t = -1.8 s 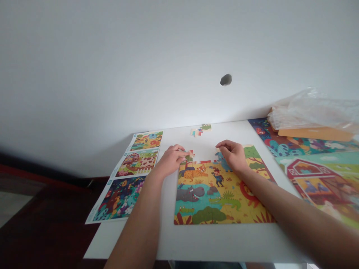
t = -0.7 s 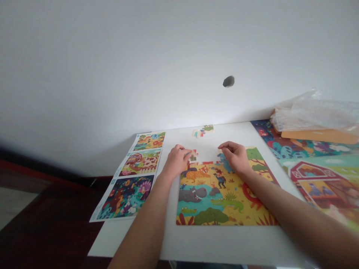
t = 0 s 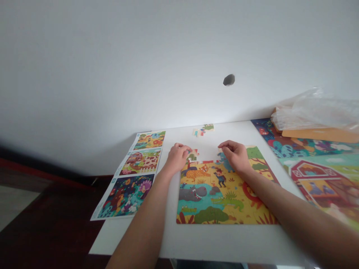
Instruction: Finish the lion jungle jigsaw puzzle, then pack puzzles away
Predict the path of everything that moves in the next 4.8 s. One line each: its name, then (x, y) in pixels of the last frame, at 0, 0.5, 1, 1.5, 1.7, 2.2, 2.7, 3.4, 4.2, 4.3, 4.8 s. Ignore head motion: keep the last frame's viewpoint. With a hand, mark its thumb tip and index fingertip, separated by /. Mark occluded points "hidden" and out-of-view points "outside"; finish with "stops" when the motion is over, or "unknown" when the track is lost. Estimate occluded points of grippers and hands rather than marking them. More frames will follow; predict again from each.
puzzle piece with foliage and cloud: (192, 155) (191, 154) (192, 154) (191, 153) (191, 153) (190, 151) (186, 150) (181, 148) stops
red and teal puzzle piece: (199, 132) (199, 132) (199, 132) (199, 132) (199, 132) (199, 132) (199, 132) (203, 144) (204, 149) (205, 149) (208, 151)
left hand: (186, 151)/(192, 151) (185, 152)/(189, 149) (185, 155)/(188, 149) (186, 154)/(187, 149) (190, 155)/(186, 151) (195, 153)/(192, 147) (190, 146)/(194, 140) (196, 151)/(204, 145) (199, 151)/(199, 146) (205, 154)/(203, 149) (205, 156)/(208, 150)
right hand: (224, 149)/(219, 149) (223, 149)/(219, 149) (224, 149)/(219, 149) (225, 148)/(220, 148) (230, 144)/(226, 143) (228, 146)/(224, 144) (230, 144)/(227, 142) stops

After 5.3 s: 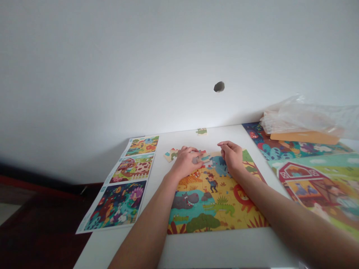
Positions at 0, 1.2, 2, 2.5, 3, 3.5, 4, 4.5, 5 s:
left hand: (202, 162)/(204, 154) (203, 163)/(207, 162) (196, 152)/(198, 146) (205, 160)/(202, 150) (201, 158)/(204, 154) (203, 161)/(206, 160) (202, 162)/(210, 162) (199, 158)/(208, 159) (189, 158)/(200, 158)

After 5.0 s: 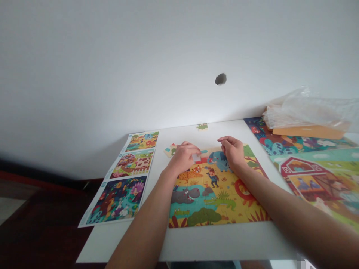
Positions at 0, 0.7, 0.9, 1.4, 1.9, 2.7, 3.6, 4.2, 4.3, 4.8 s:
puzzle piece with foliage and cloud: (171, 150) (175, 152) (176, 152) (180, 152) (178, 150) (173, 148) (186, 145) (194, 143) (193, 145) (189, 146)
green treetop corner puzzle piece: (202, 126) (202, 126) (202, 126) (202, 126) (202, 126) (186, 143) (186, 152) (176, 152) (172, 153) (172, 153)
left hand: (189, 154)/(201, 153) (173, 156)/(175, 148) (173, 155)/(177, 150) (182, 153)/(179, 147) (180, 151)/(176, 147) (174, 148)/(172, 144) (181, 139)/(179, 137) (177, 149)/(179, 147) (179, 148)/(180, 145) (185, 143)/(186, 138)
right hand: (222, 143)/(219, 141) (223, 143)/(219, 142) (223, 143)/(219, 142) (221, 145)/(217, 143) (213, 144)/(210, 143) (196, 149)/(191, 143) (192, 144)/(191, 139) (197, 140)/(198, 137) (196, 141)/(198, 141) (196, 144)/(198, 143)

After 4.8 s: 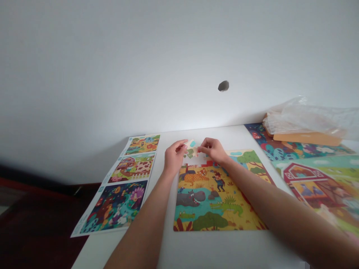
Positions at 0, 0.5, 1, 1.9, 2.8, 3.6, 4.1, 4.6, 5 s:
puzzle piece with foliage and cloud: (192, 149) (197, 154) (198, 156) (199, 157) stops
left hand: (188, 147)/(189, 142) (189, 151)/(192, 148) (194, 156)/(196, 153) (197, 159)/(198, 155) (199, 163)/(204, 161) (182, 155)/(176, 152) (188, 157)/(183, 151) (188, 156)/(182, 148) (185, 153)/(181, 145)
right hand: (199, 148)/(201, 147) (202, 148)/(201, 148) (204, 150)/(203, 151) (204, 150)/(203, 152) (202, 152)/(202, 152) (203, 151)/(202, 152) (205, 147)/(203, 147) (222, 166)/(216, 156) (222, 166)/(216, 155)

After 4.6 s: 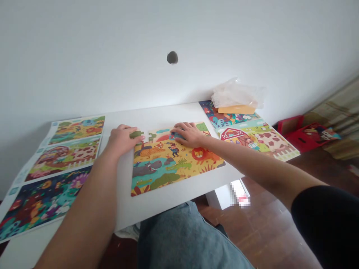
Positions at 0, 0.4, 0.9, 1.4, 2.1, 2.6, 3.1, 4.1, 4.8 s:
green treetop corner puzzle piece: (136, 134) (136, 135) (143, 137) (146, 136) (147, 137) (146, 138) (144, 138) (139, 137) (139, 137)
left hand: (143, 136)/(136, 130) (140, 134)/(134, 126) (143, 132)/(144, 128) (146, 132)/(149, 129) (146, 132)/(150, 130) (143, 135)/(149, 133) (146, 138)/(151, 135) (159, 148)/(153, 137) (157, 144)/(152, 132)
right hand: (176, 139)/(172, 132) (176, 139)/(172, 131) (178, 141)/(173, 134) (184, 126)/(181, 126) (192, 117)/(192, 116) (190, 117)/(190, 117) (188, 119)/(188, 119) (174, 137)/(171, 132) (167, 139)/(168, 127)

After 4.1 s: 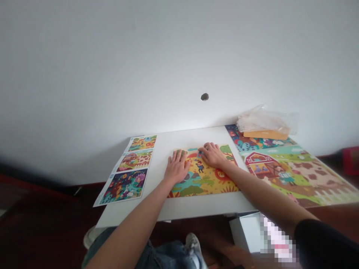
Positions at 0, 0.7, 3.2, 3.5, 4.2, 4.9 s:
orange cardboard box: (265, 133) (265, 133) hidden hidden (203, 129) (192, 128)
left hand: (189, 162)/(186, 152) (188, 158)/(185, 149) (192, 188)/(193, 170) (190, 189)/(192, 171) (192, 192)/(193, 171) (193, 194)/(193, 171)

